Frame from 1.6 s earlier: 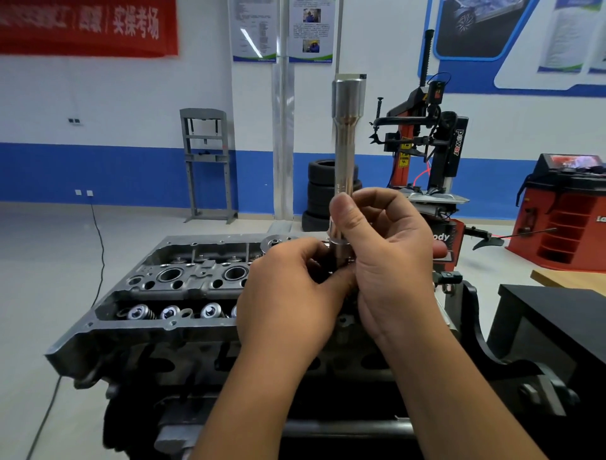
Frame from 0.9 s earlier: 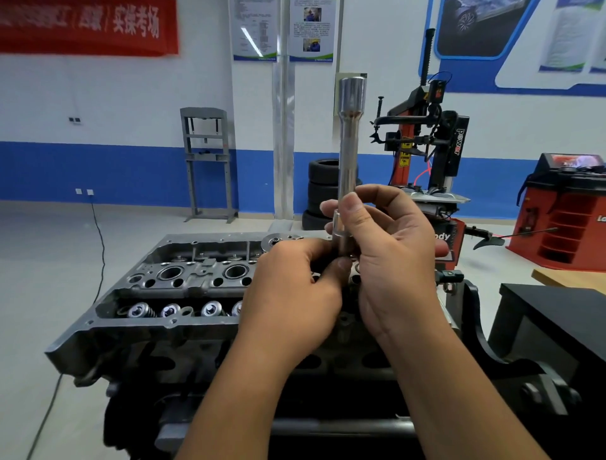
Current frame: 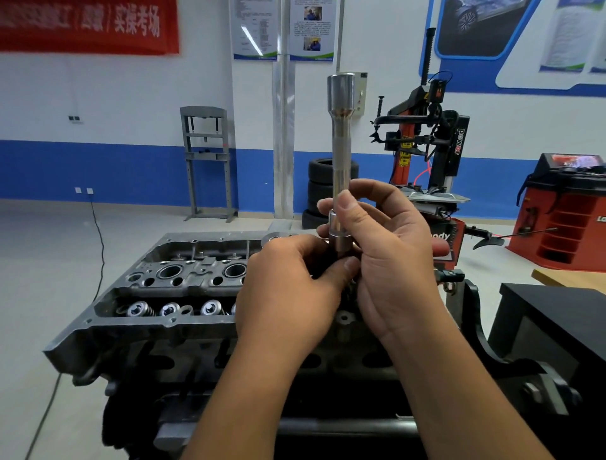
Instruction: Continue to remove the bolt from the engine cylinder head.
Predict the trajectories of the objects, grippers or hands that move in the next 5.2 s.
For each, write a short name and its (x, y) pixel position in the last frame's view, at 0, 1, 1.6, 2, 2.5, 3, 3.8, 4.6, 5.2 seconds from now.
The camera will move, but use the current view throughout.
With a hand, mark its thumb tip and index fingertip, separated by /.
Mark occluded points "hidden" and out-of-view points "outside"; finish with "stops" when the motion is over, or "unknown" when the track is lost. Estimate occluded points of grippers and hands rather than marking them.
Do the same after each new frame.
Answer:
chrome socket extension with bit socket: (342, 166) (347, 166) (347, 165) (350, 165) (342, 168) (338, 168) (341, 167) (357, 167) (345, 166)
left hand: (362, 254)/(352, 240) (358, 258)/(352, 239) (364, 260)/(353, 237) (355, 256)/(354, 243) (358, 259)/(349, 247) (356, 256)/(347, 246) (360, 261)/(353, 247) (351, 261)/(348, 244) (358, 256)/(349, 242)
right hand: (335, 200)/(343, 191) (357, 193)/(351, 194) (344, 188)/(347, 194) (352, 186)/(345, 195) (332, 191)/(336, 199) (332, 191)/(335, 202) (333, 188)/(333, 200) (352, 185)/(336, 204) (344, 187)/(329, 203)

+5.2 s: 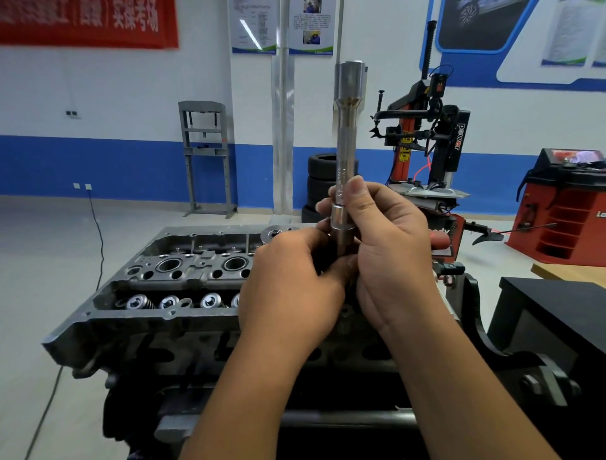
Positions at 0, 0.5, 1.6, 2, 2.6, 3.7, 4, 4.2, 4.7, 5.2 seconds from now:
chrome socket extension with bit socket: (346, 157) (345, 158) (356, 157) (351, 156) (348, 157) (355, 156) (370, 156) (356, 155) (333, 156) (338, 155)
right hand: (345, 178)/(330, 194) (345, 183)/(342, 187) (338, 186)/(337, 193) (337, 187)/(338, 193) (350, 182)/(350, 192) (351, 187)/(335, 191) (352, 178)/(350, 196) (350, 179)/(339, 190) (333, 187)/(335, 191) (349, 188)/(332, 188)

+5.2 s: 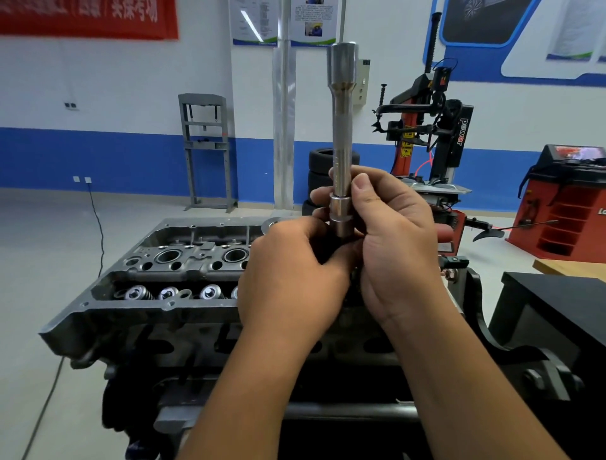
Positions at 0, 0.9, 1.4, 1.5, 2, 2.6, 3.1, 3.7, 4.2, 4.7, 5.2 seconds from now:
chrome socket extension with bit socket: (342, 143) (348, 143) (353, 143) (358, 142) (359, 143) (356, 143) (356, 141) (368, 141) (358, 140) (362, 143) (350, 141)
left hand: (361, 237)/(349, 227) (357, 235)/(351, 228) (362, 236)/(350, 220) (364, 235)/(349, 225) (364, 236)/(355, 226) (359, 240)/(361, 228) (362, 240)/(358, 227) (368, 237)/(356, 230) (364, 237)/(363, 226) (363, 243)/(361, 225) (368, 240)/(351, 226)
right hand: (352, 178)/(335, 178) (345, 171)/(333, 180) (348, 171)/(333, 180) (336, 173)/(340, 179) (343, 176)/(346, 181) (353, 176)/(339, 179) (359, 170)/(347, 180) (349, 168)/(355, 179) (355, 167)/(344, 187) (359, 163)/(336, 184) (351, 165)/(340, 181)

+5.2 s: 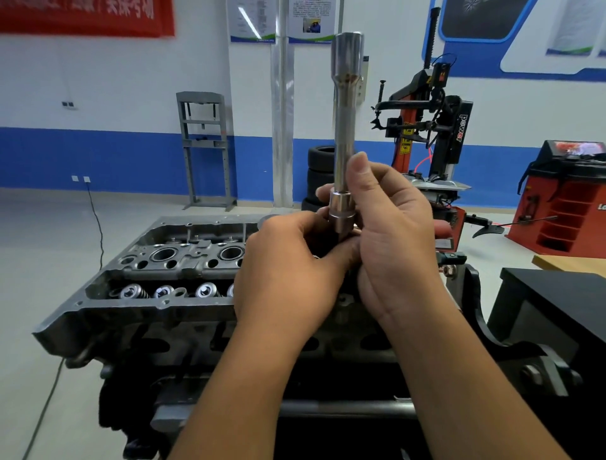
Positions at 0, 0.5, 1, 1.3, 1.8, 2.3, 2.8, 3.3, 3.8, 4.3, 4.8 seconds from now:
chrome socket extension with bit socket: (345, 136) (354, 137) (351, 136) (350, 136) (353, 137) (349, 136) (360, 137) (351, 136) (358, 139) (350, 138) (352, 138)
right hand: (346, 161)/(335, 177) (351, 164)/(342, 175) (337, 167)/(335, 179) (351, 164)/(324, 180) (354, 159)/(346, 176) (337, 169)/(344, 180) (342, 167)/(341, 181) (348, 168)/(333, 180) (361, 163)/(341, 181) (352, 163)/(333, 177) (345, 166)/(337, 177)

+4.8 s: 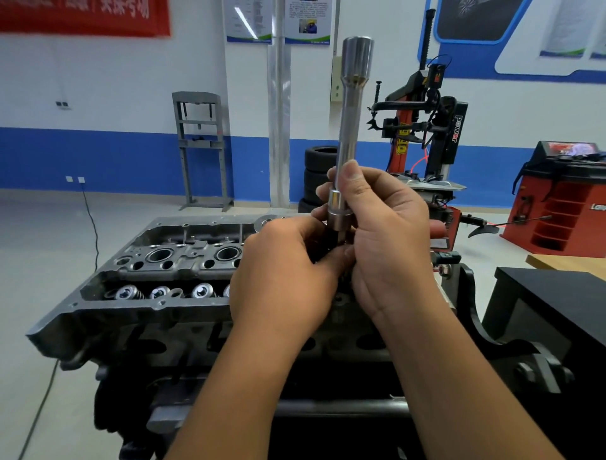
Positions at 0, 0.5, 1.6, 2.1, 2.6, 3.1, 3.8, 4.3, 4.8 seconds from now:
left hand: (351, 241)/(342, 227) (348, 236)/(341, 225) (352, 233)/(343, 229) (351, 238)/(347, 220) (360, 237)/(356, 229) (359, 238)/(354, 209) (356, 235)/(358, 218) (348, 238)/(354, 220) (351, 241)/(346, 229)
right hand: (341, 167)/(332, 178) (340, 168)/(326, 181) (345, 163)/(326, 179) (350, 161)/(326, 181) (340, 158)/(335, 177) (346, 155)/(332, 179) (353, 154)/(329, 183) (338, 165)/(342, 180) (341, 163)/(329, 184)

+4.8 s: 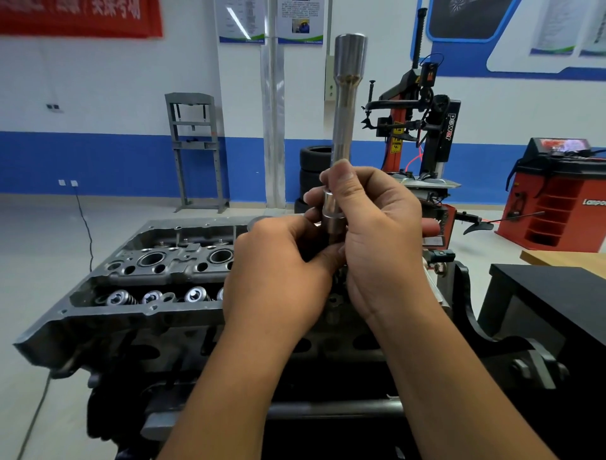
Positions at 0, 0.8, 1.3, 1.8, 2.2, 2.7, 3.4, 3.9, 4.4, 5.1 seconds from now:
left hand: (345, 241)/(340, 229) (342, 239)/(343, 229) (352, 235)/(343, 221) (352, 234)/(338, 225) (352, 236)/(337, 226) (352, 237)/(342, 233) (341, 235)/(352, 231) (348, 239)/(356, 222) (350, 240)/(348, 223) (346, 240)/(353, 221)
right hand: (333, 162)/(322, 184) (337, 161)/(319, 179) (335, 161)/(318, 176) (326, 164)/(325, 178) (332, 161)/(328, 173) (338, 157)/(329, 174) (352, 153)/(327, 181) (341, 158)/(317, 179) (338, 157)/(322, 177) (344, 155)/(328, 181)

